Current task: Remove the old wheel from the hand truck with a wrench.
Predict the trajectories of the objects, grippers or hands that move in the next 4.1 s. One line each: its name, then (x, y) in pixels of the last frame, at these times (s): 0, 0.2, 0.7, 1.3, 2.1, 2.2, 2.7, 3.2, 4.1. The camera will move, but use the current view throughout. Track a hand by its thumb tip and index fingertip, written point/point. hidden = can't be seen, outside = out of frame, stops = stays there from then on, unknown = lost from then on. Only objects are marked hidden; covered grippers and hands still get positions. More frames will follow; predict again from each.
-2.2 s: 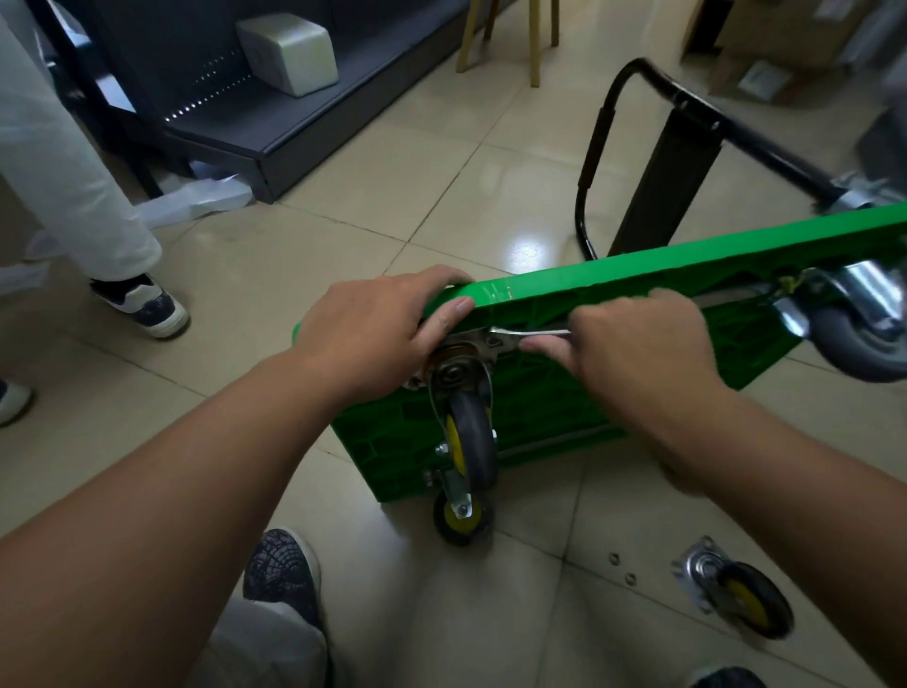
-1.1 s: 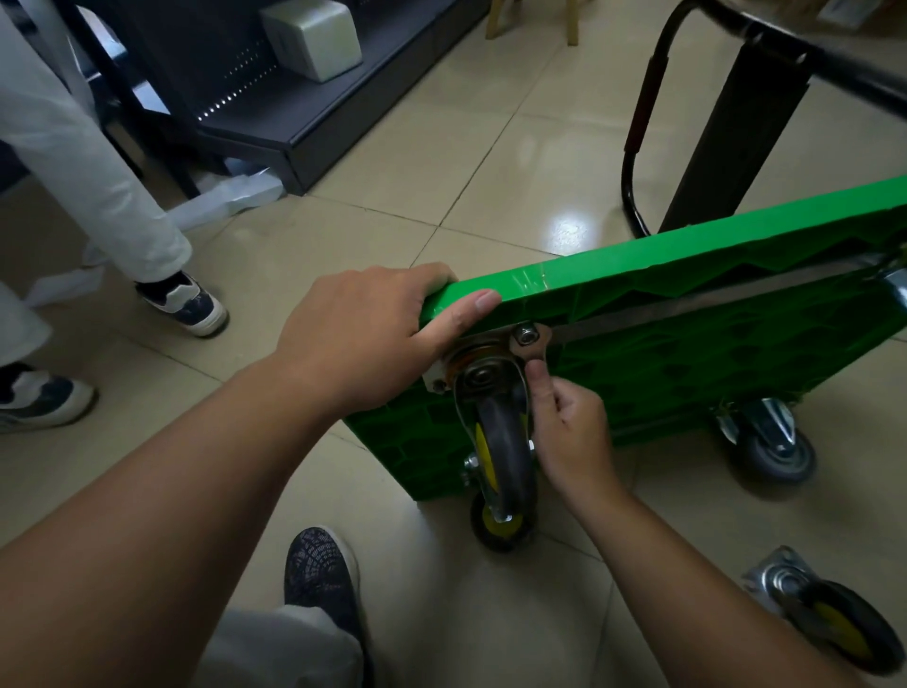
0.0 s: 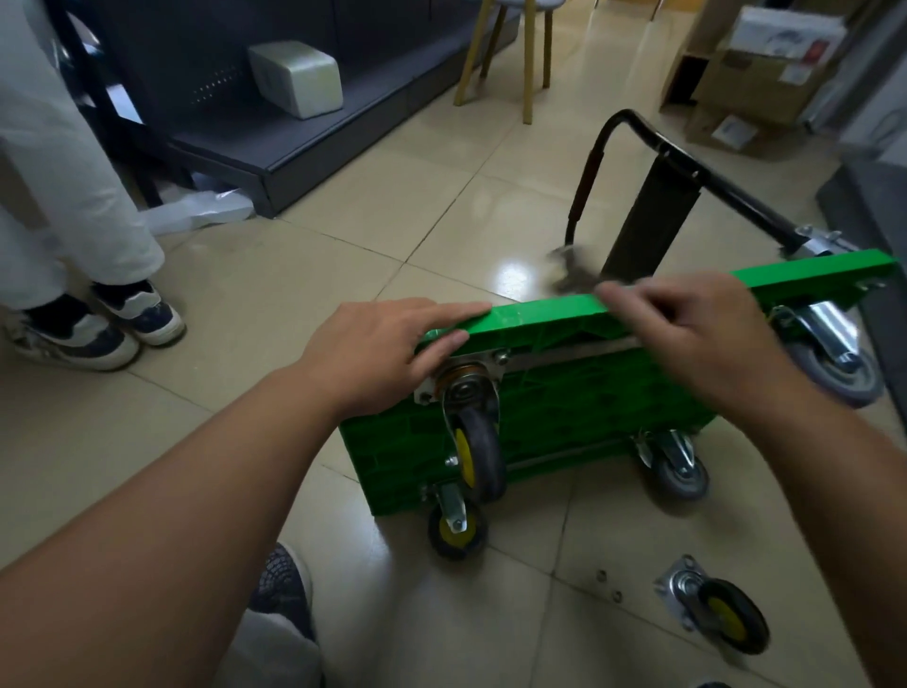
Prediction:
silver open-end wrench: (602, 288) (589, 374) (499, 388) (560, 363) (513, 393) (511, 392) (517, 384) (588, 350) (505, 384)
right hand: (597, 275)/(633, 335) (590, 365)/(577, 424) (493, 379)/(478, 429) (538, 361)/(609, 388) (512, 398)/(525, 452) (509, 391)/(521, 444) (514, 379)/(542, 430) (578, 337)/(634, 354) (506, 382)/(509, 435)

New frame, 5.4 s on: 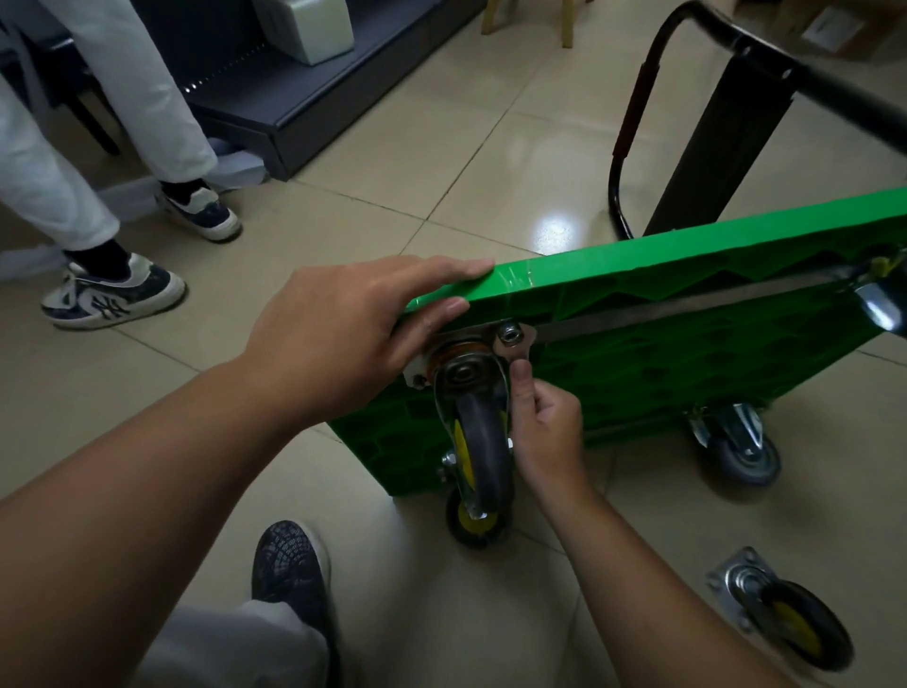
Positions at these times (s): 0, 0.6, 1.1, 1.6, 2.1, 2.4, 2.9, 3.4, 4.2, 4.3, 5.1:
silver open-end wrench: (517, 366) (526, 363) (592, 320) (675, 318) (525, 363) (517, 363) (516, 362) (530, 371) (591, 327) (593, 319) (522, 367)
right hand: (516, 360)/(527, 425) (526, 362)/(544, 419) (565, 327)/(666, 349) (670, 315)/(630, 396) (518, 361)/(523, 425) (510, 355)/(514, 424) (507, 366)/(503, 420) (527, 371)/(517, 420) (576, 334)/(658, 365) (577, 322)/(673, 350) (514, 362)/(501, 426)

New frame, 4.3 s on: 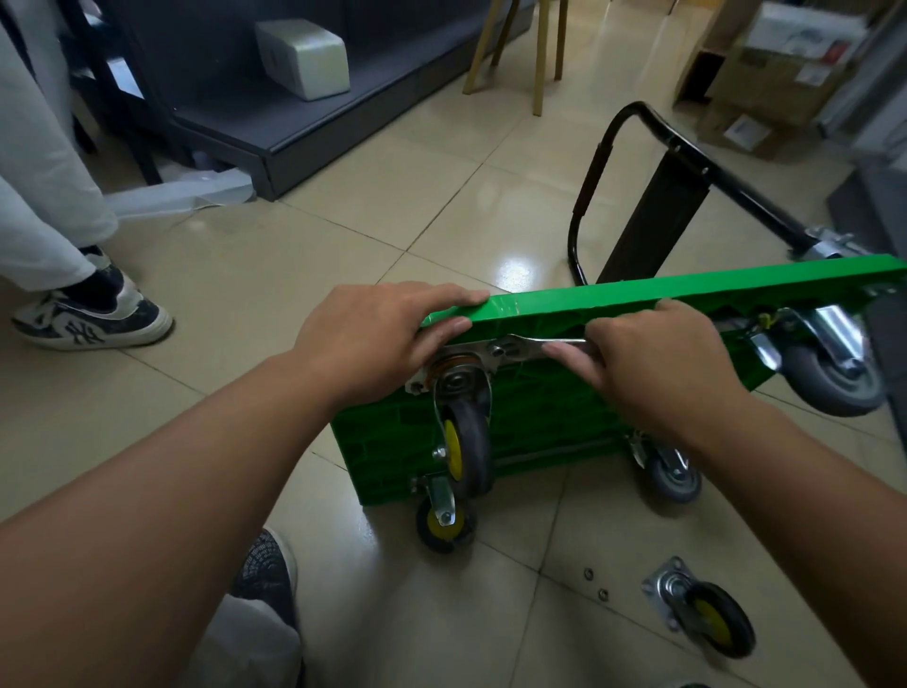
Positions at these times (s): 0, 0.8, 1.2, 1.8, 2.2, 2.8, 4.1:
silver open-end wrench: (561, 340) (502, 378) (516, 369) (553, 333) (506, 388) (540, 364) (501, 380)
right hand: (550, 341)/(619, 368) (499, 371)/(480, 429) (517, 369)/(530, 419) (527, 324)/(586, 368) (507, 389)/(505, 447) (527, 359)/(545, 395) (500, 381)/(487, 424)

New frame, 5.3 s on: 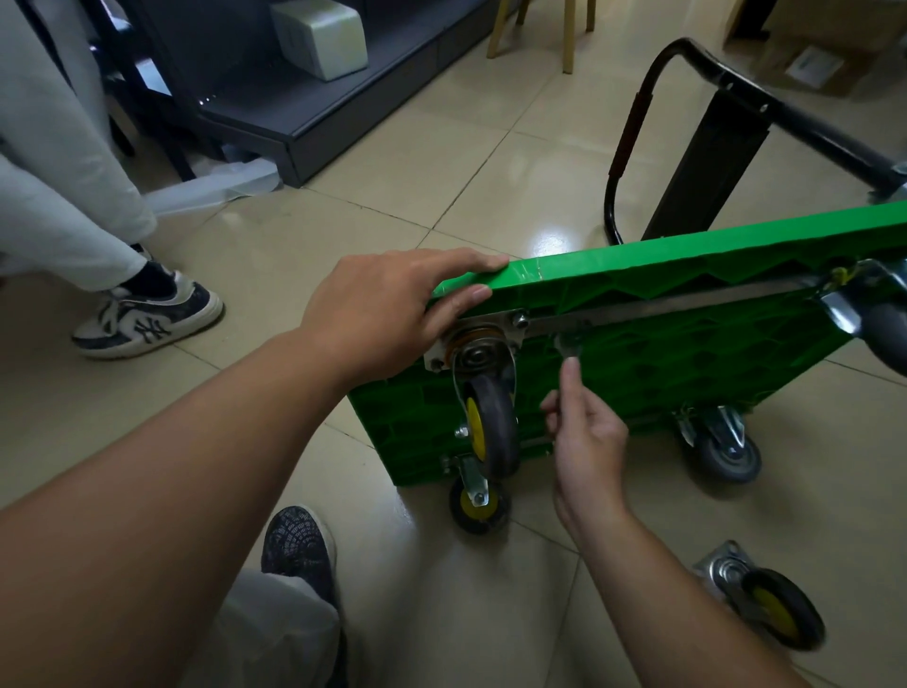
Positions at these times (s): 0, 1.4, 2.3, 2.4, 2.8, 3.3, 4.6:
silver open-end wrench: (570, 372) (586, 312) (534, 366) (526, 363) (578, 330) (597, 352) outside
left hand: (486, 283)/(505, 249) (486, 282)/(502, 249) (487, 280)/(501, 246) (485, 281)/(502, 247) (487, 280)/(503, 246) (486, 282)/(502, 250) (839, 304)/(833, 256)
right hand: (573, 366)/(547, 412) (548, 306)/(620, 310) (532, 372)/(533, 375) (524, 367)/(524, 372) (576, 336)/(596, 329) (592, 358)/(590, 359) outside

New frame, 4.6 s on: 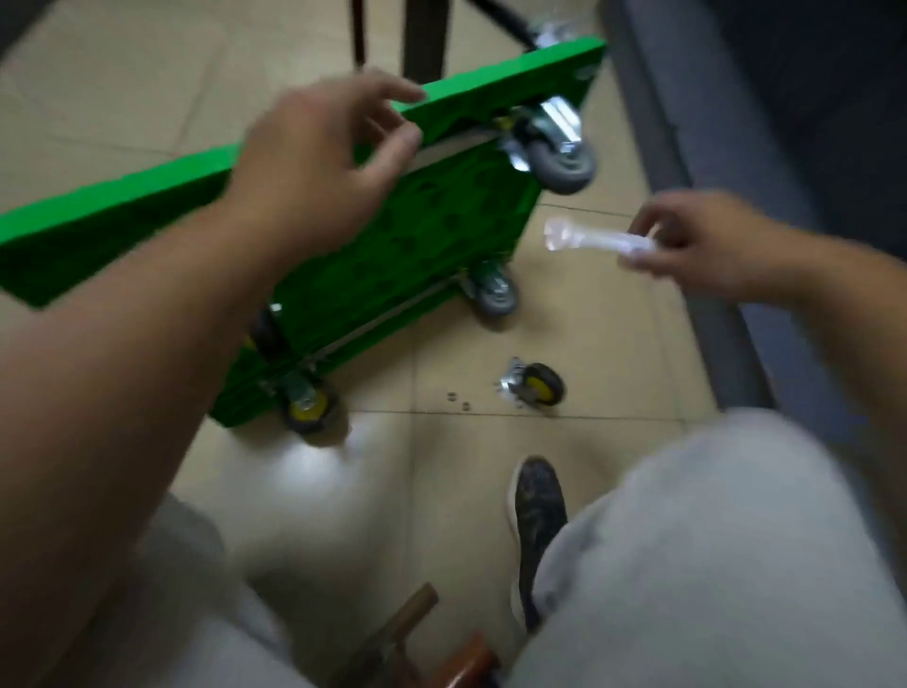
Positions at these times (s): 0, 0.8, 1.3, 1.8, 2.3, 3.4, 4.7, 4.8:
silver open-end wrench: (612, 241) (651, 651) (648, 626) (645, 616) stops
small metal nut: hidden outside hidden hidden hidden (552, 343) (451, 409) (451, 409)
left hand: (415, 130)/(418, 96) (703, 556)/(706, 550) (713, 559)/(704, 552) (702, 552)/(692, 550) (667, 528)/(659, 528) (430, 373)/(434, 361) (428, 414)/(428, 401) (461, 399)/(463, 381)
right hand: (614, 257)/(631, 252) (646, 671)/(645, 664) (650, 649)/(645, 634) (646, 678)/(674, 686) (643, 687)/outside (541, 357)/(550, 347) (497, 389)/(506, 380) (549, 382)/(560, 371)

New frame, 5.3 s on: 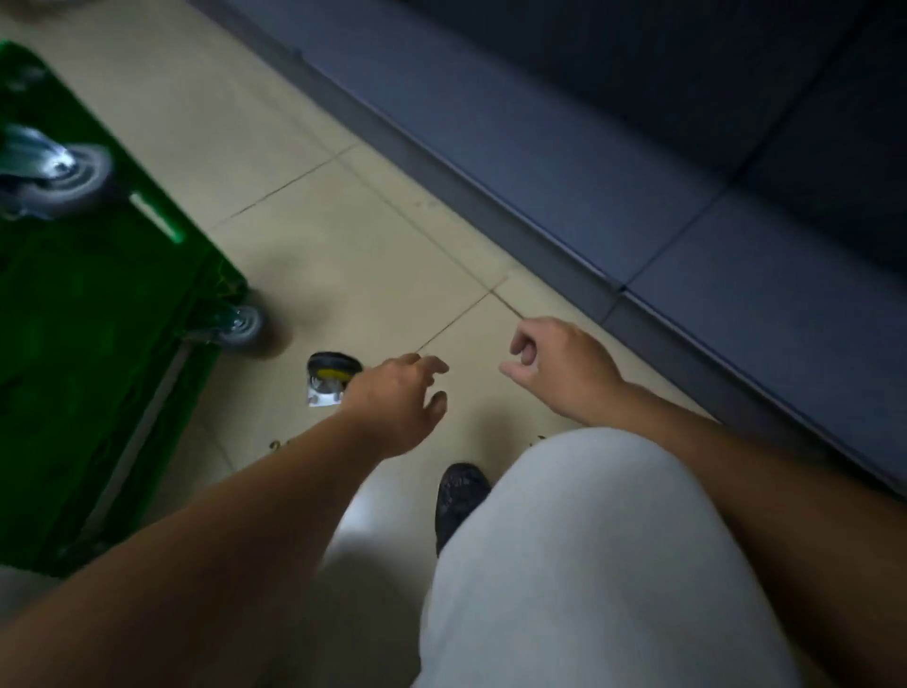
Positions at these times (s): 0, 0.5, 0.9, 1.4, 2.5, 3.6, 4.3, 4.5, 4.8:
silver open-end wrench: (558, 475) (558, 475) (557, 468) (563, 429) outside outside outside outside outside
left hand: (448, 385)/(450, 356) (500, 413)/(503, 389) (479, 425)/(481, 404) (441, 395)/(443, 376) outside outside outside outside outside
right hand: (504, 366)/(517, 356) (547, 442)/(560, 438) (554, 474)/(562, 465) (561, 437)/(562, 437) outside outside outside outside outside

